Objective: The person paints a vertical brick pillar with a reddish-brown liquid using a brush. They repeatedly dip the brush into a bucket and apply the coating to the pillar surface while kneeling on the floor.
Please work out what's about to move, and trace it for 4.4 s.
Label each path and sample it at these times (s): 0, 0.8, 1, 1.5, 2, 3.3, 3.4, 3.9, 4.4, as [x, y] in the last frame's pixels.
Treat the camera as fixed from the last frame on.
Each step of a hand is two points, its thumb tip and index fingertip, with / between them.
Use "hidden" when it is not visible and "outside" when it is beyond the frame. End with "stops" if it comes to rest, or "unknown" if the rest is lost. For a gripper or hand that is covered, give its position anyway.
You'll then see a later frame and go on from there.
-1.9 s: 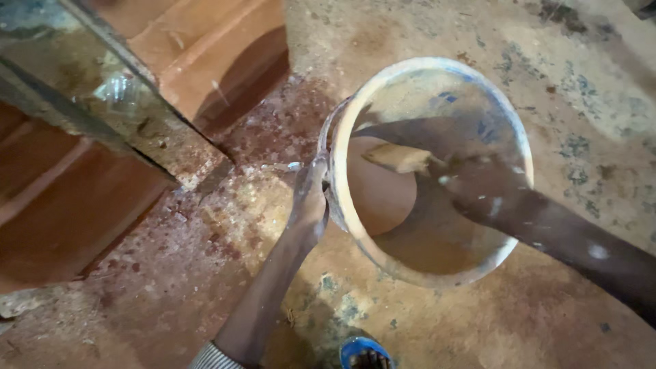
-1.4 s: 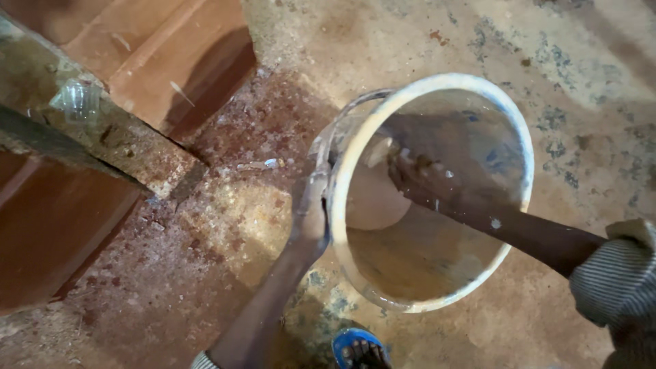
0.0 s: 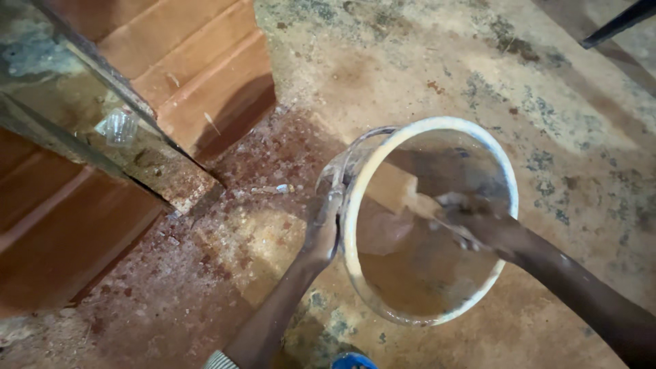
wide paint brush: [410, 196] [470, 212] [476, 215] [508, 225] [524, 226] [523, 182] [527, 172] [581, 130] [312, 145]
paint-stained white plastic bucket: [422, 219] [382, 199] [380, 201] [392, 200] [383, 192] [382, 193] [382, 194] [386, 193] [335, 343]
left hand: [336, 190]/[345, 179] [269, 197]/[286, 185] [266, 201]/[282, 188] [283, 191]/[294, 181] [272, 185]/[280, 179] [276, 181]/[290, 179] [277, 180]/[291, 178] [276, 177]/[291, 173] [170, 232]/[154, 227]
right hand: [442, 216]/[435, 214] [536, 247]/[528, 221] [547, 248]/[531, 219] [614, 264]/[581, 236] [620, 263]/[598, 232] outside/[587, 176] [619, 167]/[615, 169] outside [374, 204]/[364, 172]

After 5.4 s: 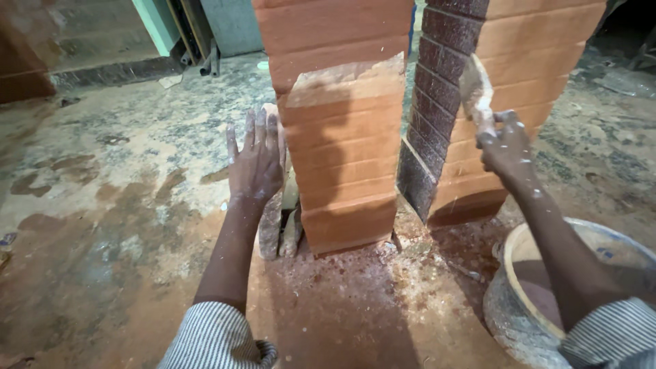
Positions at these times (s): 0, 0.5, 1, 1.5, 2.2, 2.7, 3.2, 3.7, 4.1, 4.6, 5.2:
wide paint brush: [480, 100] [315, 103] [306, 75] [315, 177] [314, 172] [313, 169] [299, 68] [324, 97] [339, 199] [345, 85] [373, 99]
left hand: [276, 148]/[269, 115] [243, 155]/[243, 113] [237, 160]/[243, 114] [255, 164]/[248, 119] [252, 157]/[248, 113] [255, 163]/[254, 121] [249, 173]/[247, 130] [273, 179]/[268, 129] [279, 170]/[275, 133] [311, 205]/[304, 169] [329, 201]/[325, 164]
right hand: [480, 132]/[487, 123] [322, 152]/[331, 133] [333, 127]/[332, 97] [336, 215]/[330, 192] [343, 62]/[341, 48] [339, 195]/[337, 187] [323, 78]/[316, 61] [353, 138]/[347, 111] [370, 211]/[360, 194] [369, 125]/[368, 101] [397, 133]/[392, 114]

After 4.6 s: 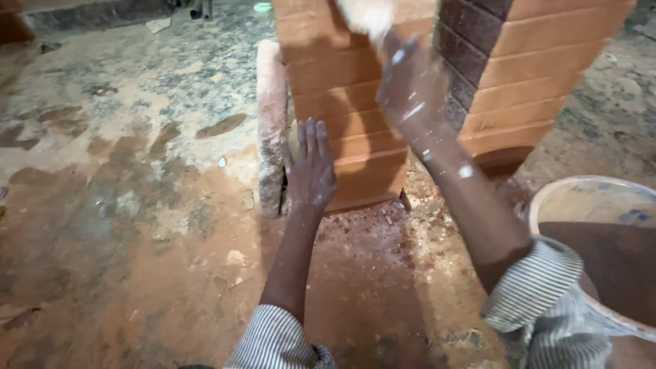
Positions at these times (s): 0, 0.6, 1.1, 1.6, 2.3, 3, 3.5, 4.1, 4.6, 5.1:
wide paint brush: [369, 16] [401, 35] [377, 130] outside [347, 132] [331, 78] [400, 21] [406, 143] outside [439, 57]
left hand: [325, 161]/[318, 120] [344, 157]/[341, 116] [358, 163]/[340, 101] [323, 124]/[329, 78] [298, 135]/[305, 84] [293, 129]/[287, 86] [309, 122]/[313, 71] [357, 117]/[366, 63] [392, 43]/outside [410, 11]/outside
right hand: [394, 67]/[395, 36] [426, 77]/[422, 54] [406, 164]/[401, 149] [429, 10]/outside [379, 148]/[376, 141] [367, 115]/[357, 95] [438, 65]/[429, 42] [429, 165]/[427, 155] outside [477, 101]/[468, 73]

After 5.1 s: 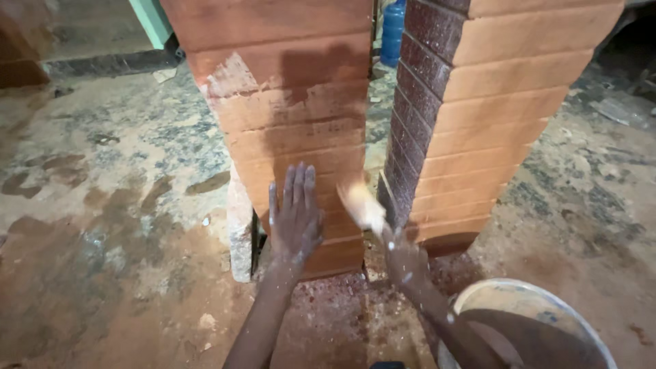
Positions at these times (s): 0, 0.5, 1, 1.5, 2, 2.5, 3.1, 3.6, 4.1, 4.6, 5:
wide paint brush: [367, 209] [371, 132] [349, 208] [348, 138] [332, 214] [378, 167] [307, 175] [407, 167] [227, 200] [404, 189] [314, 206]
left hand: [324, 210]/[311, 168] [308, 235]/[304, 190] [312, 238]/[300, 195] [306, 246]/[297, 201] [300, 246]/[287, 204] [236, 260]/[212, 213] [226, 250]/[202, 202] [252, 254]/[236, 207] [216, 252]/[197, 203] [234, 260]/[224, 215] [242, 266]/[233, 223]
right hand: [394, 250]/[388, 226] [396, 181]/[399, 169] [368, 252]/[366, 230] [372, 208]/[379, 181] [354, 257]/[352, 233] [368, 199]/[388, 192] [313, 214]/[324, 199] [393, 210]/[414, 198] [243, 235]/[252, 204] [399, 225]/[414, 210] [321, 235]/[327, 234]

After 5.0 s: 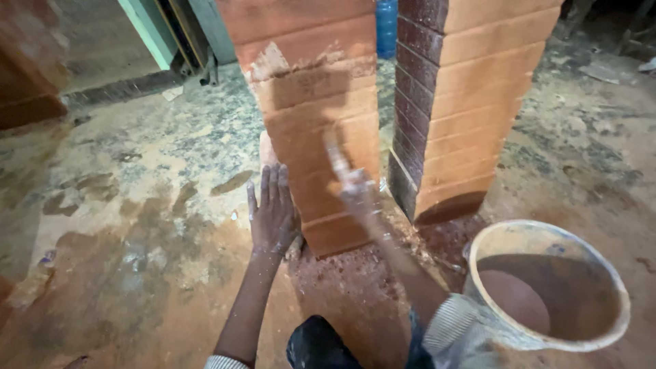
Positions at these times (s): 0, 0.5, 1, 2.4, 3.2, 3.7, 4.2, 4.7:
wide paint brush: [338, 162] [378, 154] [359, 170] [285, 220] [401, 187] [296, 220] [396, 198] [325, 219]
left hand: [291, 204]/[281, 167] [296, 215]/[281, 178] [300, 210]/[287, 186] [285, 227]/[273, 201] [307, 227]/[302, 194] [290, 234]/[281, 214] [318, 231]/[310, 199] [300, 236]/[293, 206]
right hand: [347, 186]/[352, 184] [383, 185]/[390, 170] [355, 195]/[364, 183] [322, 226]/[331, 213] [394, 210]/[407, 204] [315, 243]/[318, 229] [389, 225]/[398, 217] [332, 245]/[336, 233]

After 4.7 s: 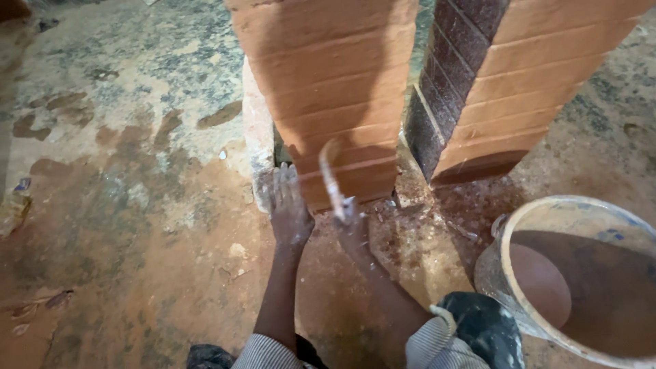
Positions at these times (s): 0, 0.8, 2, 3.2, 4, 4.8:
wide paint brush: [331, 182] [316, 69] [343, 132] [393, 136] [399, 156] [356, 109]
left hand: [299, 204]/[290, 168] [286, 200]/[267, 164] [310, 192]/[304, 145] [341, 184]/[348, 137] [338, 184]/[342, 134] [319, 191]/[315, 141]
right hand: [337, 215]/[344, 201] [350, 137]/[345, 107] [367, 182]/[363, 156] [419, 173]/[424, 162] [419, 195]/[417, 176] [380, 167]/[372, 141]

